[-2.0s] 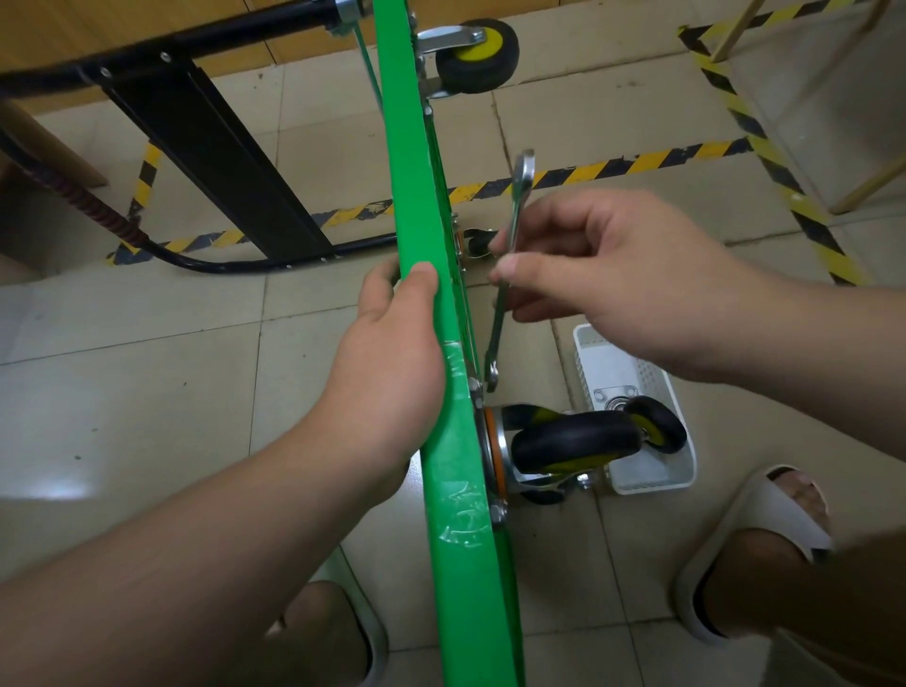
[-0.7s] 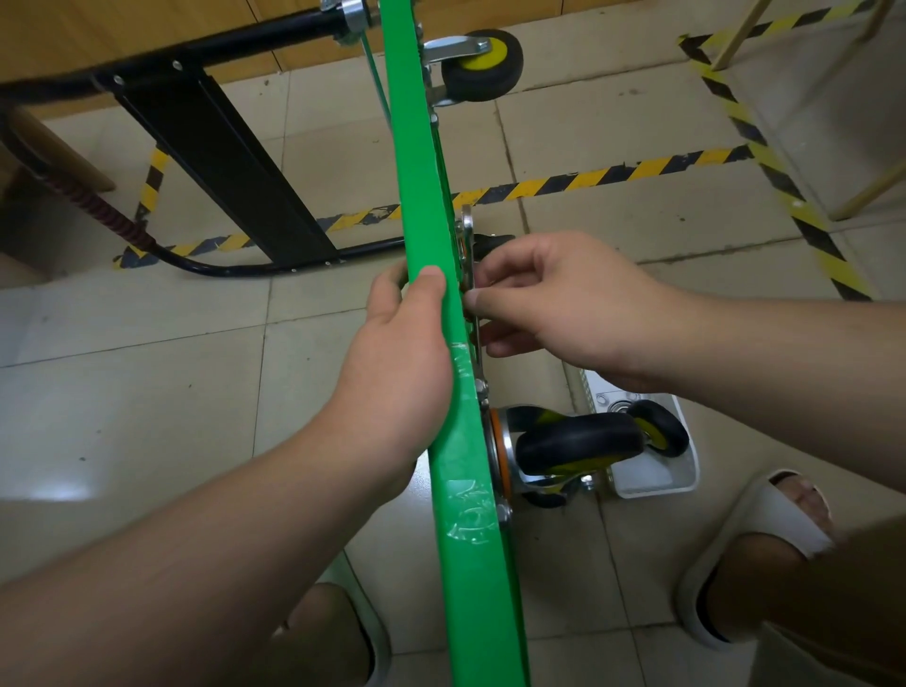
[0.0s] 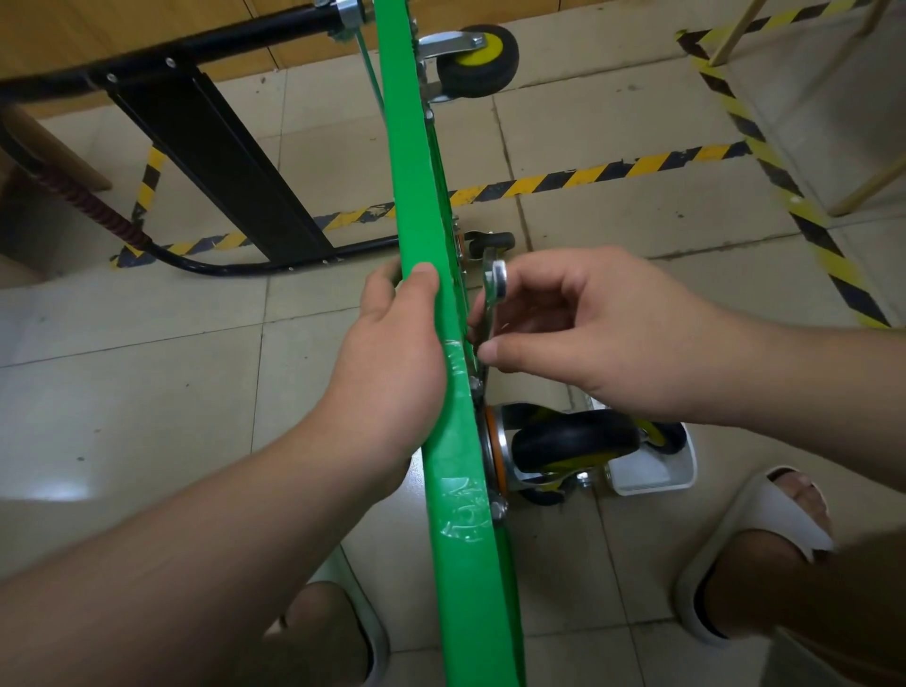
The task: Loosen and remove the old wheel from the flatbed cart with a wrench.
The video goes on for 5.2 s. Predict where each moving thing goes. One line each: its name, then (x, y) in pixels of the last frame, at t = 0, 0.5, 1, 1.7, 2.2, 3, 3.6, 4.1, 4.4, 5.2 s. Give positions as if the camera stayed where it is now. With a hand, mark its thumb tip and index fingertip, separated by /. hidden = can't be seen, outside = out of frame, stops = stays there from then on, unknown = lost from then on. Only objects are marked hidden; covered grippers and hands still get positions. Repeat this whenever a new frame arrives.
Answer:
silver open-ended wrench: (488, 326) (516, 282) (487, 312) (478, 320) (493, 298) (487, 316) (480, 314) (490, 310) (513, 277) (489, 301)
right hand: (488, 352)/(477, 324) (513, 262)/(513, 268) (481, 300)/(485, 302) (473, 347)/(465, 323) (492, 301)/(484, 283) (481, 298)/(484, 303) (473, 345)/(471, 323) (490, 335)/(479, 308) (513, 260)/(507, 261) (486, 282)/(484, 290)

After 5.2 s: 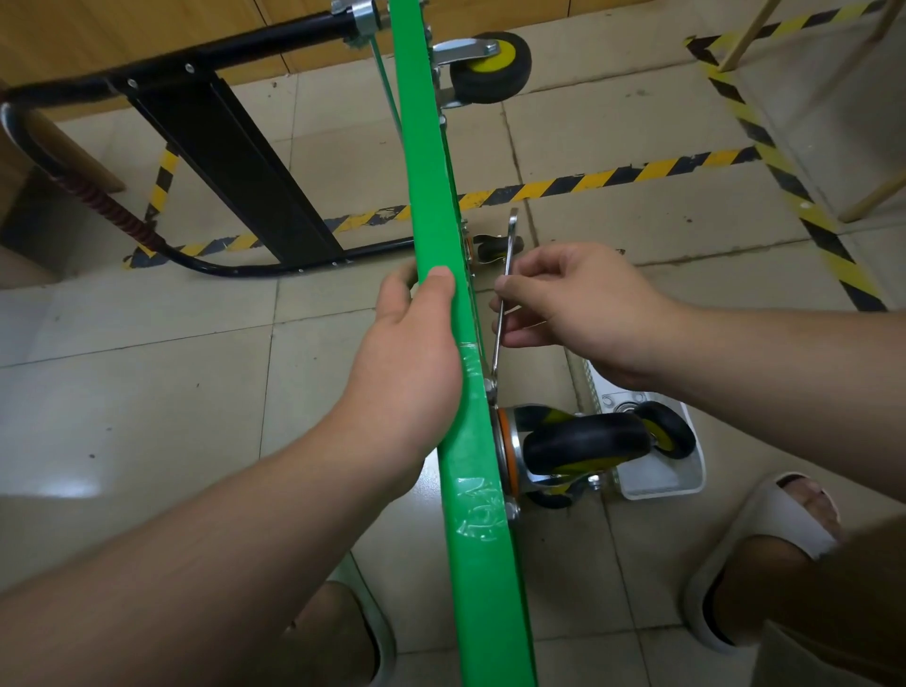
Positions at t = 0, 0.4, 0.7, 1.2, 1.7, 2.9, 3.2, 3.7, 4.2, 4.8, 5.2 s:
silver open-ended wrench: (503, 303) (513, 319) (521, 330) (494, 310) (495, 315) (641, 321) (652, 384) (652, 440) (630, 481) (633, 494) (644, 487)
left hand: (437, 263)/(448, 252) (437, 261)/(449, 249) (435, 260)/(446, 248) (434, 262)/(445, 254) (437, 262)/(444, 248) (448, 272)/(456, 268) (445, 282)/(455, 285) (445, 281)/(468, 299) (452, 276)/(471, 308) (454, 276)/(469, 315) (445, 279)/(466, 299)
right hand: (500, 284)/(498, 292) (510, 295)/(512, 301) (520, 310)/(519, 323) (488, 293)/(491, 301) (491, 342)/(486, 321) (609, 296)/(602, 278) (628, 362)/(622, 348) (630, 448)/(622, 437) (652, 479)/(625, 470) (651, 489)/(634, 485) (647, 473)/(645, 462)

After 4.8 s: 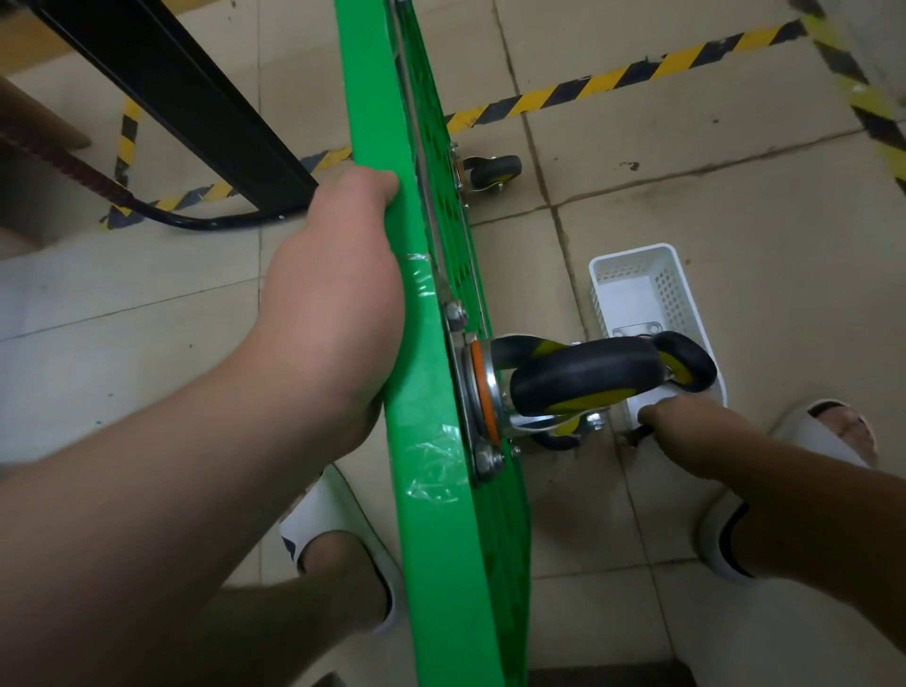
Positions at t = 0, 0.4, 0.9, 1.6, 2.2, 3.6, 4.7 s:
left hand: (397, 172)/(424, 225) (387, 178)/(423, 208) (385, 182)/(408, 186) (381, 172)/(403, 150) (382, 172)/(402, 153) (384, 172)/(403, 155) (380, 172)/(404, 164)
right hand: (666, 425)/(647, 422) (661, 409)/(659, 397) (611, 290)/(612, 293) (463, 302)/(496, 332) (465, 318)/(491, 349) (463, 316)/(478, 350) (483, 346)/(482, 357)

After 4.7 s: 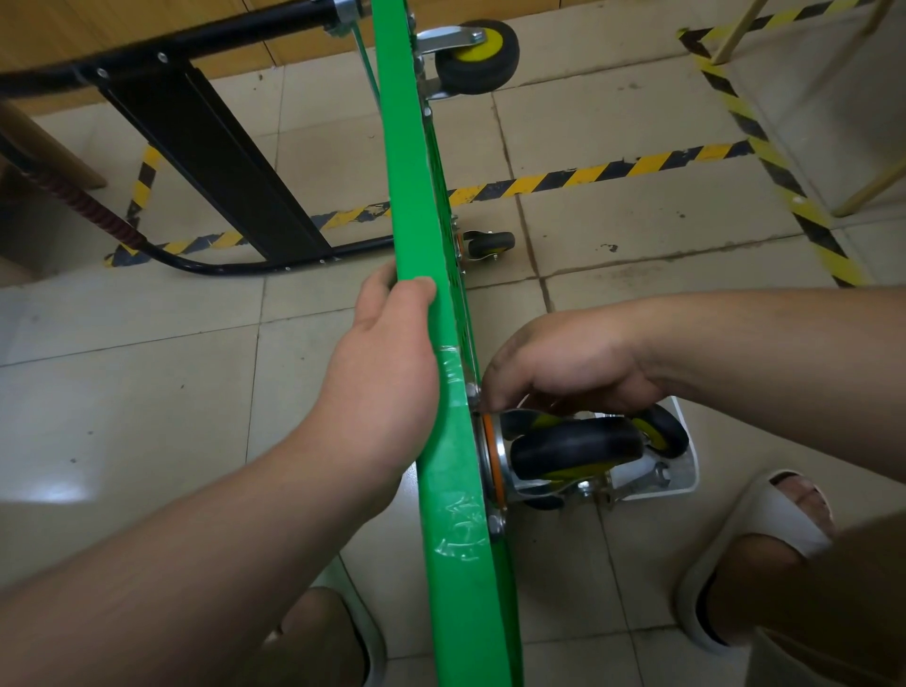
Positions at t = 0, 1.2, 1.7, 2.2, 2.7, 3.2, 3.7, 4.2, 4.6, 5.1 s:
silver open-ended wrench: (637, 483) (637, 483) (637, 483) (637, 483) (637, 483) (637, 483) (637, 483) (621, 491) (628, 492) (648, 438)
small metal nut: hidden (484, 400) (484, 399) (519, 388) (627, 403) hidden hidden hidden hidden (647, 475)
left hand: (419, 275)/(435, 263) (421, 273)/(437, 258) (421, 272)/(434, 259) (423, 277)/(436, 265) (425, 280)/(439, 277) (431, 276)/(454, 296) unknown
right hand: (490, 415)/(486, 423) (479, 396)/(478, 408) (502, 421)/(475, 403) (538, 408)/(511, 385) (623, 396)/(627, 398) (650, 448)/(650, 446) unknown

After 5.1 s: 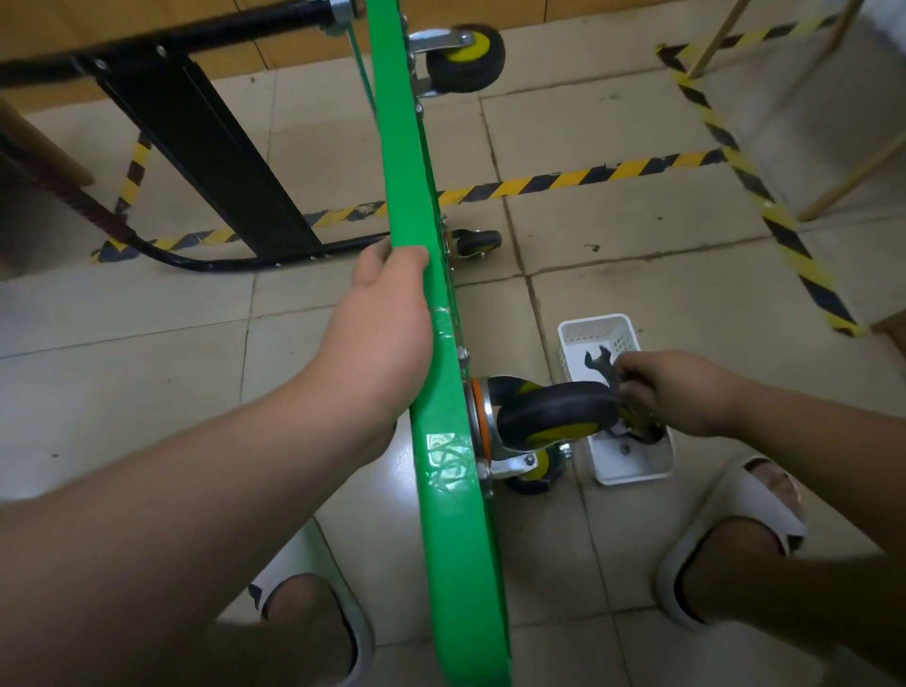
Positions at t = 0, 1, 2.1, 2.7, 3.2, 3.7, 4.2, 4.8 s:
silver open-ended wrench: (620, 387) (544, 240) (490, 291) (474, 303) (473, 298) (466, 252) (474, 231) (513, 282)
left hand: (414, 248)/(422, 253) (413, 251)/(423, 239) (415, 249)/(425, 243) (417, 249)/(430, 244) (414, 246)/(422, 237) (409, 248)/(420, 228) (412, 246)/(421, 229) (417, 248)/(428, 241)
right hand: (623, 388)/(628, 393) (544, 212)/(535, 223) (496, 279)/(484, 293) (474, 306)/(470, 316) (476, 307)/(474, 319) (452, 252)/(459, 246) (465, 232)/(462, 216) (512, 306)/(494, 275)

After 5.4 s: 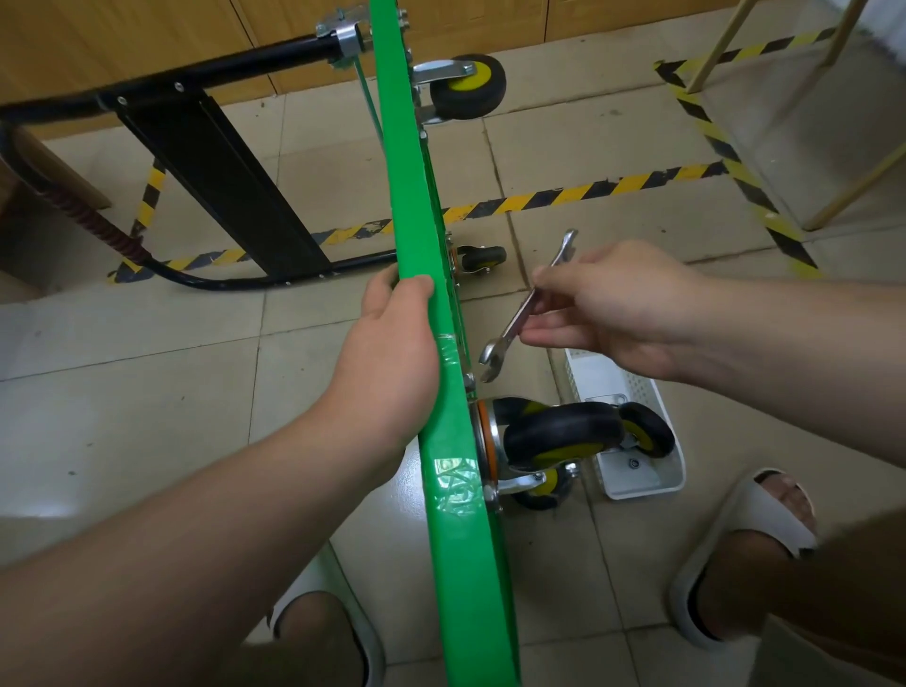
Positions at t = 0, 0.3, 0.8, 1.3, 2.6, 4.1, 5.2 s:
silver open-ended wrench: (528, 305) (511, 311) (483, 319) (468, 296) (535, 235) (458, 276) (524, 216)
right hand: (531, 279)/(527, 296) (515, 285)/(512, 301) (477, 299)/(478, 315) (456, 268)/(457, 278) (538, 215)/(530, 210) (445, 252)/(447, 255) (529, 202)/(518, 188)

